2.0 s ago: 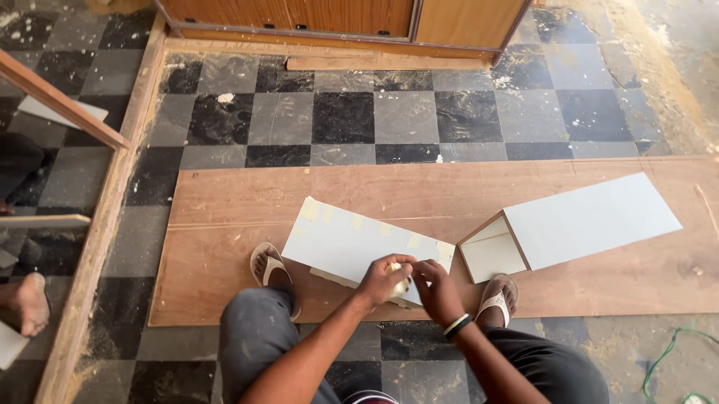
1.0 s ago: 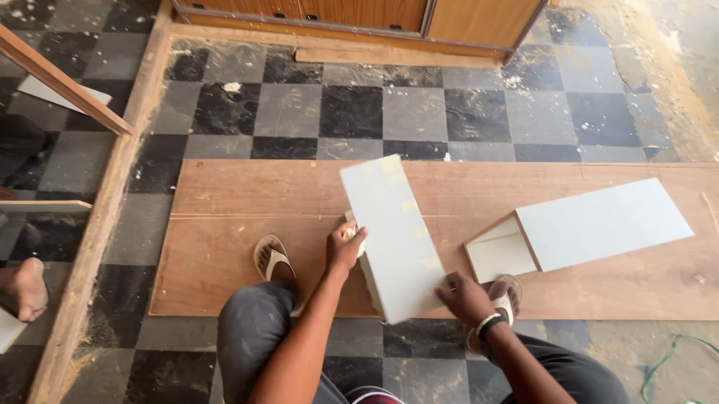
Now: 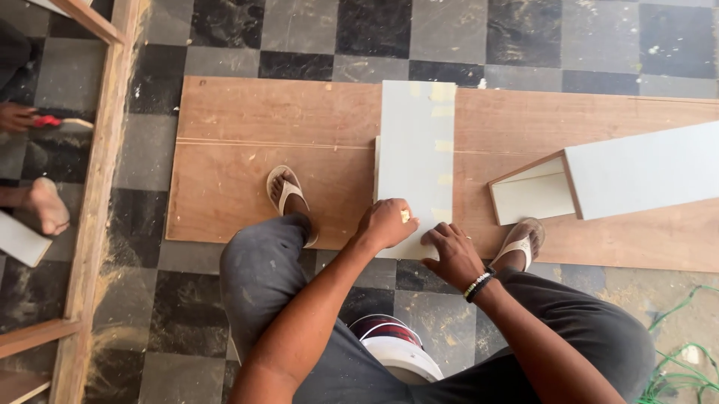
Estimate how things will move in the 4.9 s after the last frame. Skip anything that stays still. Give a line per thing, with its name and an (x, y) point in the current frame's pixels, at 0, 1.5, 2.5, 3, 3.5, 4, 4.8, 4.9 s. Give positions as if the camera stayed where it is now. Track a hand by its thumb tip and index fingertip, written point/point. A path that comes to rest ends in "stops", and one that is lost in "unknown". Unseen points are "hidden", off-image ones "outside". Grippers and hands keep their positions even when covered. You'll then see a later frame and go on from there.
left hand: (418, 221)/(407, 219) (421, 217)/(406, 214) (417, 214)/(402, 215) (417, 214)/(401, 214) (418, 218)/(410, 215) (427, 229)/(421, 229) (430, 214)/(418, 216) (428, 216)/(415, 218)
right hand: (423, 261)/(426, 242) (425, 241)/(432, 244) (421, 250)/(423, 249) (418, 243)/(426, 246) (415, 299)/(415, 287) (458, 230)/(459, 224) (447, 249)/(449, 248) (446, 249)/(450, 240)

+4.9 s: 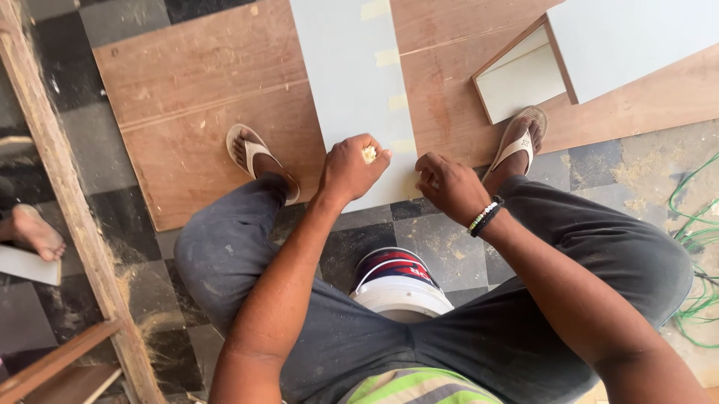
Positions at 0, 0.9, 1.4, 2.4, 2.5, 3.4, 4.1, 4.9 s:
crumpled wad of masking tape: (368, 154) (390, 193) (395, 168) (370, 152) (370, 150) (368, 155) (371, 155) (377, 156)
masking tape strip: (410, 189) (410, 189) (410, 189) hidden hidden hidden (441, 173) (470, 122)
left hand: (391, 153)/(378, 158) (413, 194)/(403, 191) (414, 171)/(404, 167) (390, 148)/(384, 149) (390, 148)/(385, 149) (388, 152)/(383, 152) (391, 152)/(384, 154) (397, 155)/(388, 159)
right hand: (420, 184)/(423, 173) (425, 173)/(430, 167) (447, 229)/(456, 229) (407, 187)/(426, 160) (409, 185)/(426, 160) (406, 188)/(416, 184) (451, 158)/(460, 174) (484, 114)/(478, 121)

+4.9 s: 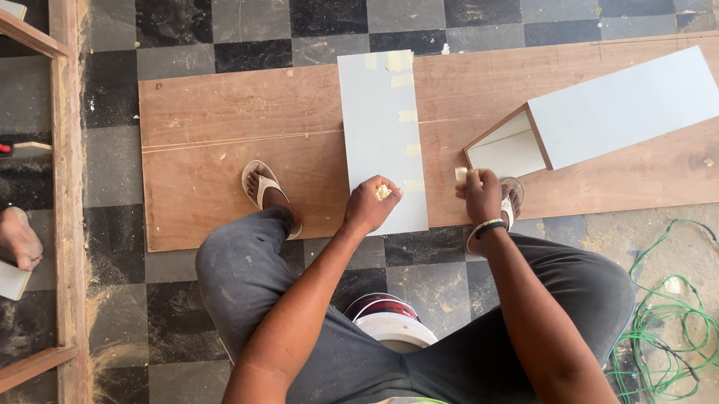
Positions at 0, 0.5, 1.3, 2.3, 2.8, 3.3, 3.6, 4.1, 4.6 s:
white laminated box with tape strips: (382, 141) (382, 141) (415, 156) (423, 162) (423, 163) (423, 163) (426, 167) (418, 162) (418, 162)
crumpled wad of masking tape: (383, 192) (374, 192) (354, 175) (367, 180) (368, 180) (365, 177) (368, 176) (400, 224) (385, 196)
masking tape strip: (413, 185) hidden hidden hidden hidden (391, 217) (394, 233) hidden hidden
left hand: (401, 192)/(392, 196) (388, 186)/(386, 188) (364, 177)/(360, 173) (380, 183)/(375, 180) (379, 182)/(375, 180) (377, 179)/(374, 178) (380, 184)/(377, 174) (408, 221)/(418, 188) (400, 187)/(391, 189)
right hand: (471, 172)/(466, 178) (415, 184)/(411, 181) (382, 257)/(406, 227) (391, 220)/(395, 212) (392, 201)/(392, 199) (396, 217)/(402, 223) (404, 238)/(414, 245) (416, 200)/(415, 196) (421, 206)/(427, 190)

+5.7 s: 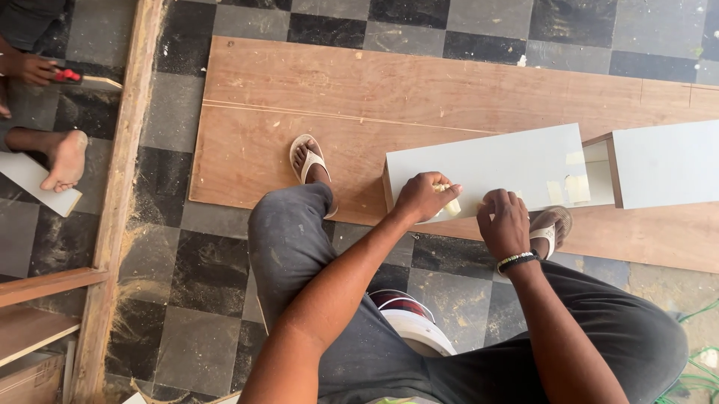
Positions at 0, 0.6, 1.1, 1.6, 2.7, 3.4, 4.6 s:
crumpled wad of masking tape: (448, 200) (446, 194) (443, 224) (441, 214) (445, 209) (445, 212) (447, 217)
left hand: (462, 189)/(448, 190) (455, 181)/(446, 186) (460, 205)/(470, 193) (457, 198)/(451, 209) (456, 193)/(453, 201) (453, 207)/(460, 205) (465, 211)/(461, 212)
right hand: (485, 207)/(487, 204) (483, 220)/(484, 229) (464, 226)/(459, 219) (482, 208)/(479, 201) (480, 202)/(483, 204) (464, 227)/(464, 222) (520, 198)/(518, 196)

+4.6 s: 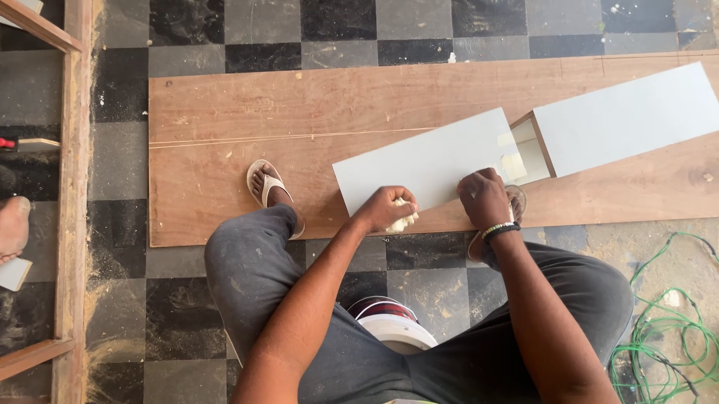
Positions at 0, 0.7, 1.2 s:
masking tape strip: hidden (459, 198) (423, 212)
left hand: (418, 209)/(415, 210) (416, 208)/(415, 209) (412, 218)/(424, 193)
right hand: (466, 187)/(464, 185) (468, 193)/(469, 195) (429, 218)/(423, 211)

